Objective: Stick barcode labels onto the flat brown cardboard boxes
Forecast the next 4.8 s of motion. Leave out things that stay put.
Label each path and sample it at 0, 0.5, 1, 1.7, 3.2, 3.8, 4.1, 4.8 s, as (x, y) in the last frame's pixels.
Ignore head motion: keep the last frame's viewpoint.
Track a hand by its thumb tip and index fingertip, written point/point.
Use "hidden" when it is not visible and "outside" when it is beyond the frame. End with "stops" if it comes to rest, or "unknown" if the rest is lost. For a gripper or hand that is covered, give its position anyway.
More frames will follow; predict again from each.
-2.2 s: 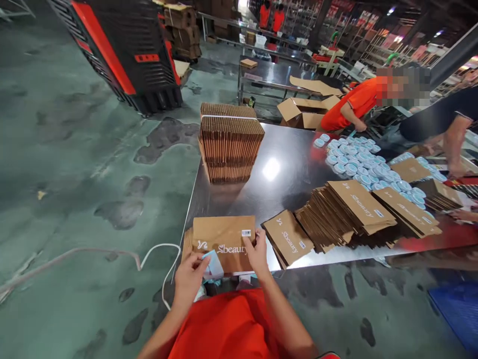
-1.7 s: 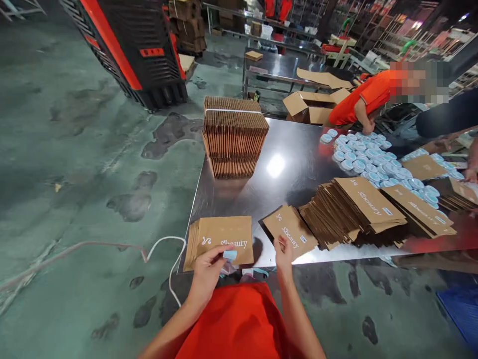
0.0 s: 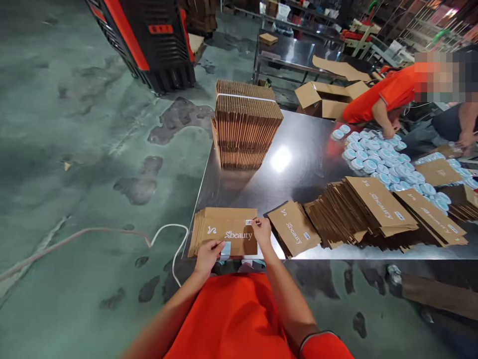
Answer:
light blue label backing sheet: (225, 250) (226, 250) (216, 245) (233, 253) (232, 255) (229, 246) stops
flat brown cardboard box: (230, 229) (230, 229) (230, 230) (293, 226) stops
white barcode label: (249, 221) (249, 222) (249, 221) (307, 232) stops
white barcode label: hidden hidden hidden hidden (236, 247) (250, 222) (249, 223) (314, 237)
left hand: (227, 241)/(226, 248) (228, 241)/(226, 249) (216, 237)/(215, 243) (234, 249)/(236, 247) (236, 252)/(232, 262) (233, 238)/(230, 247) (232, 238)/(228, 248) (228, 239)/(225, 246)
right hand: (253, 220)/(251, 225) (250, 220)/(255, 221) (250, 231)/(253, 226) unknown

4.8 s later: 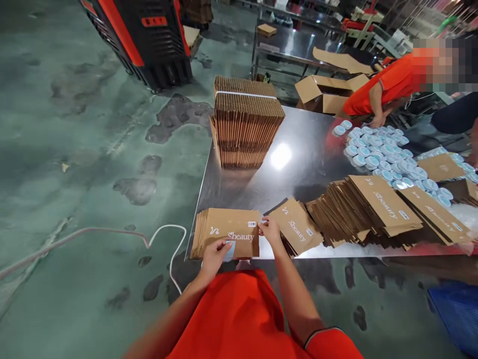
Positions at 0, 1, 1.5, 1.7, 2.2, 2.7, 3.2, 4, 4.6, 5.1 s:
light blue label backing sheet: (229, 250) (237, 256) (236, 263) (229, 255) (225, 251) (224, 252) (222, 248) (232, 252) (232, 259) (225, 253)
flat brown cardboard box: hidden (231, 231) (231, 231) (231, 231) (231, 231) (231, 231) (251, 219) (301, 222) stops
white barcode label: hidden hidden (241, 242) (253, 224) (250, 223) (251, 223) (275, 217) (316, 229) stops
white barcode label: hidden hidden hidden hidden hidden hidden hidden (232, 248) (246, 234) (249, 223)
left hand: (231, 241)/(228, 248) (238, 250)/(241, 245) (239, 250)/(235, 257) (233, 245)/(229, 252) (228, 242)/(224, 250) (227, 243)/(223, 249) (223, 242)/(222, 242) (236, 251)/(235, 244) (235, 251)/(230, 259) (228, 246)/(227, 248)

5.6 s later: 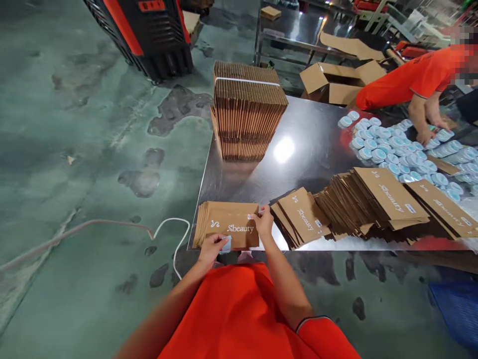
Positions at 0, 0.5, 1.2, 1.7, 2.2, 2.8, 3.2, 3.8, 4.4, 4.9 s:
flat brown cardboard box: (232, 223) (232, 225) (303, 216) (303, 216) (303, 216) (303, 216) (303, 216) hidden hidden hidden
flat brown cardboard box: hidden hidden (231, 224) (231, 224) (231, 224) (231, 224) (231, 224) (273, 219) (311, 215) (311, 215)
white barcode label: (251, 216) (253, 217) (319, 221) (319, 221) (319, 221) (319, 221) (319, 221) hidden hidden hidden
white barcode label: hidden hidden hidden (232, 245) (251, 216) (249, 216) (250, 216) (285, 219) (326, 223) (326, 223)
white barcode label: hidden hidden hidden hidden hidden hidden hidden hidden (233, 241) (251, 217)
left hand: (231, 237)/(228, 241) (226, 237)/(223, 234) (233, 248)/(241, 243) (232, 246)/(233, 249) (227, 236)/(226, 241) (227, 236)/(225, 241) (227, 237)/(225, 241) (223, 236)/(224, 233) (238, 243)/(237, 234) (232, 240)/(230, 240)
right hand: (254, 214)/(258, 211) (255, 223)/(258, 219) (249, 233)/(247, 229) (237, 245)/(237, 249) (254, 216)/(253, 219) (250, 216)/(251, 219) (256, 216)/(260, 212) unknown

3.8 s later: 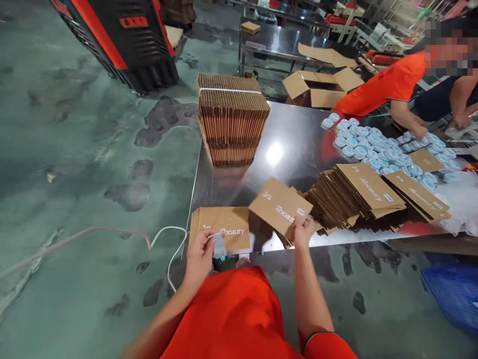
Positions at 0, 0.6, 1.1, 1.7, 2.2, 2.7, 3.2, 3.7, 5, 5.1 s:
flat brown cardboard box: (265, 219) (301, 211) (301, 211) (301, 211) (301, 211) (301, 211) hidden hidden hidden hidden
flat brown cardboard box: (224, 228) (224, 228) (224, 228) (224, 228) (224, 228) (233, 224) (300, 214) stops
white barcode label: (277, 218) (315, 218) (315, 218) (315, 218) (315, 218) (315, 218) hidden hidden hidden hidden
white barcode label: hidden (226, 242) (243, 219) (241, 218) (243, 219) (252, 214) (315, 219) stops
white barcode label: hidden hidden hidden hidden hidden hidden hidden (226, 243) (241, 218) (241, 218)
left hand: (216, 239)/(217, 236) (231, 244)/(230, 235) (225, 242)/(224, 244) (222, 240)/(220, 242) (222, 239)/(221, 243) unknown

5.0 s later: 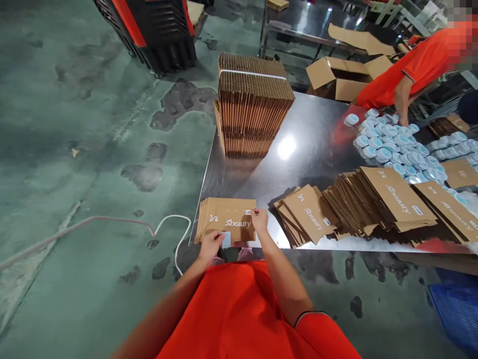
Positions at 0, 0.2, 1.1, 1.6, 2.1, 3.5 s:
light blue label backing sheet: (226, 239) (226, 241) hidden hidden (239, 240) (228, 241)
flat brown cardboard box: (230, 220) (230, 220) (227, 223) (272, 207) (311, 212) (311, 212)
white barcode label: (249, 211) (249, 212) (246, 216) (294, 211) (328, 220) (328, 220)
right hand: (252, 211)/(250, 215) (253, 211)/(250, 214) (252, 223)/(254, 221) (299, 221)/(301, 218) (256, 229)/(251, 229) (252, 211)/(251, 215)

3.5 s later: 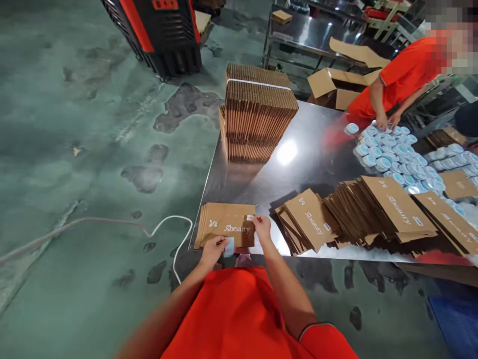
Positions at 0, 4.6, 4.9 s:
light blue label backing sheet: (229, 246) (233, 256) (229, 255)
white barcode label: (251, 217) (322, 226) (322, 226)
left hand: (230, 238)/(227, 246) (237, 250)/(233, 256) (231, 250)/(229, 259)
right hand: (253, 217)/(252, 221) (239, 252)/(239, 251) (234, 250)/(236, 254)

